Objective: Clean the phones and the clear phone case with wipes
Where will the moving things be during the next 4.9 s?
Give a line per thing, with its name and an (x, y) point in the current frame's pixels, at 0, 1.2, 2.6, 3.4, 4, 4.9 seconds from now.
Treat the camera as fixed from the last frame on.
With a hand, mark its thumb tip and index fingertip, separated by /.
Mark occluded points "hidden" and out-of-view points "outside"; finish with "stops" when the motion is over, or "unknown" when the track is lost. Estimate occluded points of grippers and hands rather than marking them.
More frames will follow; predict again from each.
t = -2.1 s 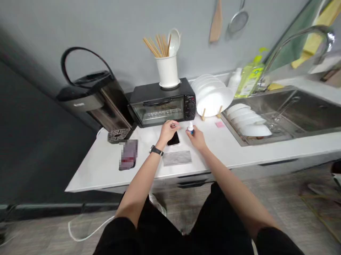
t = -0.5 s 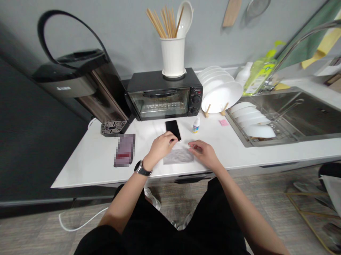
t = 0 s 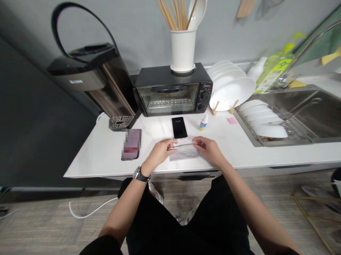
small white spray bottle: (204, 123) (204, 123) (205, 148) (196, 153) (217, 124) (215, 121)
gray cleaning wipe: (184, 149) (185, 158) stops
left hand: (175, 150)/(176, 146) (178, 163)/(184, 151) (175, 165)/(175, 148) (175, 166)/(175, 149) (172, 162)/(172, 145) (181, 131)/(171, 125)
right hand: (195, 145)/(192, 144) (192, 157)/(187, 150) (199, 151)/(196, 136) (193, 156)/(186, 149) (209, 130)/(220, 111) (195, 125)/(189, 122)

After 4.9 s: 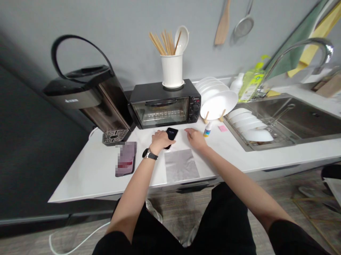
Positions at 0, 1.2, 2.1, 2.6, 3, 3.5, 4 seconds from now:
black smartphone: (170, 136) (180, 136) (179, 137) (173, 130) stops
clear phone case: (170, 136) (180, 135) (179, 136) (174, 130) stops
left hand: (176, 141)/(167, 136) (174, 143)/(177, 129) (175, 143)/(178, 129) (172, 138)/(168, 120) (176, 138)/(169, 119) stops
right hand: (189, 134)/(184, 132) (184, 123)/(182, 130) (183, 122)/(183, 131) (180, 125)/(178, 124) (185, 123)/(180, 123) (184, 123)/(179, 122) (182, 127)/(177, 131)

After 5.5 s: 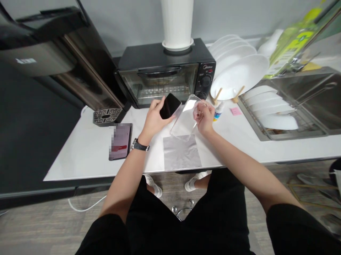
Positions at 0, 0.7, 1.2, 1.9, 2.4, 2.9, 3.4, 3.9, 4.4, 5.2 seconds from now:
gray cleaning wipe: (181, 152) (181, 152) (181, 152) (218, 136) (193, 143) (174, 152) (181, 143) (192, 144) (168, 153) (168, 153)
black smartphone: (169, 106) (176, 121) (172, 123) stops
clear phone case: (186, 118) (181, 117) (177, 132) (178, 149) (177, 151) (180, 147) (176, 149) (178, 151) (184, 148) (182, 147)
left hand: (173, 116)/(165, 95) (178, 131)/(181, 116) (173, 143)/(162, 113) (175, 165)/(169, 140) (173, 161)/(168, 136) stops
right hand: (199, 100)/(194, 110) (190, 102)/(185, 110) (197, 118)/(189, 122) (218, 137)/(215, 135) (195, 144)/(191, 143) (177, 157)/(173, 161) (178, 148)/(181, 148) (196, 145)/(197, 151) (167, 161)/(169, 165) (169, 159)/(171, 163)

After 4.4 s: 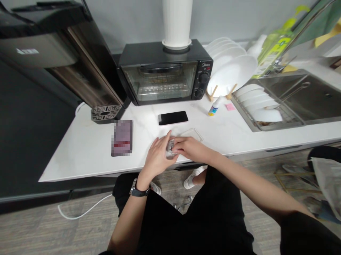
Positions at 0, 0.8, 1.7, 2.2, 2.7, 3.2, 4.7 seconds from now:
gray cleaning wipe: (170, 147) (170, 147) (188, 143) (169, 150) (178, 142) (198, 136) (189, 135)
clear phone case: (186, 140) (185, 140) (181, 143) (185, 141) (180, 144) stops
right hand: (171, 153)/(173, 157) (172, 152)/(175, 156) (193, 144)/(193, 148) (171, 153)/(172, 157) (181, 142)/(180, 145) (200, 138)/(200, 141) (191, 135)/(191, 138)

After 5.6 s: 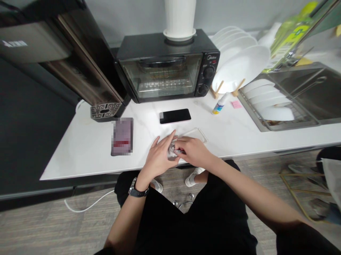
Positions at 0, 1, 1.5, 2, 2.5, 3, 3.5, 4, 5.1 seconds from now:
gray cleaning wipe: (173, 149) (198, 137) (187, 145) (174, 148) (179, 137) (196, 130) (192, 139) (177, 147) (174, 145)
clear phone case: (189, 140) (186, 143) (182, 144) (189, 139) (182, 144) (185, 143) (185, 143) (189, 139) (189, 139)
right hand: (175, 151)/(177, 153) (203, 137)/(203, 140) (190, 148)/(190, 149) (176, 149)/(174, 149) (179, 139)/(180, 142) (198, 131)/(197, 132) (197, 140)/(200, 143) (180, 149)/(183, 151) (178, 140)/(177, 139)

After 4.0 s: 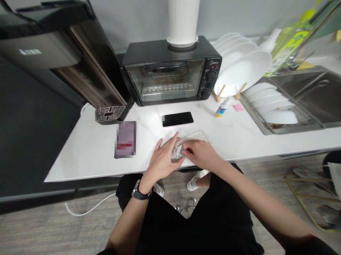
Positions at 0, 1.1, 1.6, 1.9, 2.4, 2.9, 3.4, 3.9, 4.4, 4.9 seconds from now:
gray cleaning wipe: (180, 150) (177, 148) (195, 134) (183, 150) (180, 143) (182, 149) (190, 135) (201, 135) (176, 151) (187, 141)
clear phone case: (191, 142) (192, 142) (187, 144) (192, 143) (190, 144) (192, 143) (186, 145) (189, 146) (190, 143) (184, 146)
right hand: (183, 152)/(186, 154) (180, 143)/(179, 142) (197, 136)/(198, 138) (181, 152)/(183, 154) (180, 143)/(180, 143) (182, 151)/(186, 155) (190, 139)/(191, 141) (200, 140)/(202, 143) (184, 148)/(176, 149) (194, 144)/(184, 143)

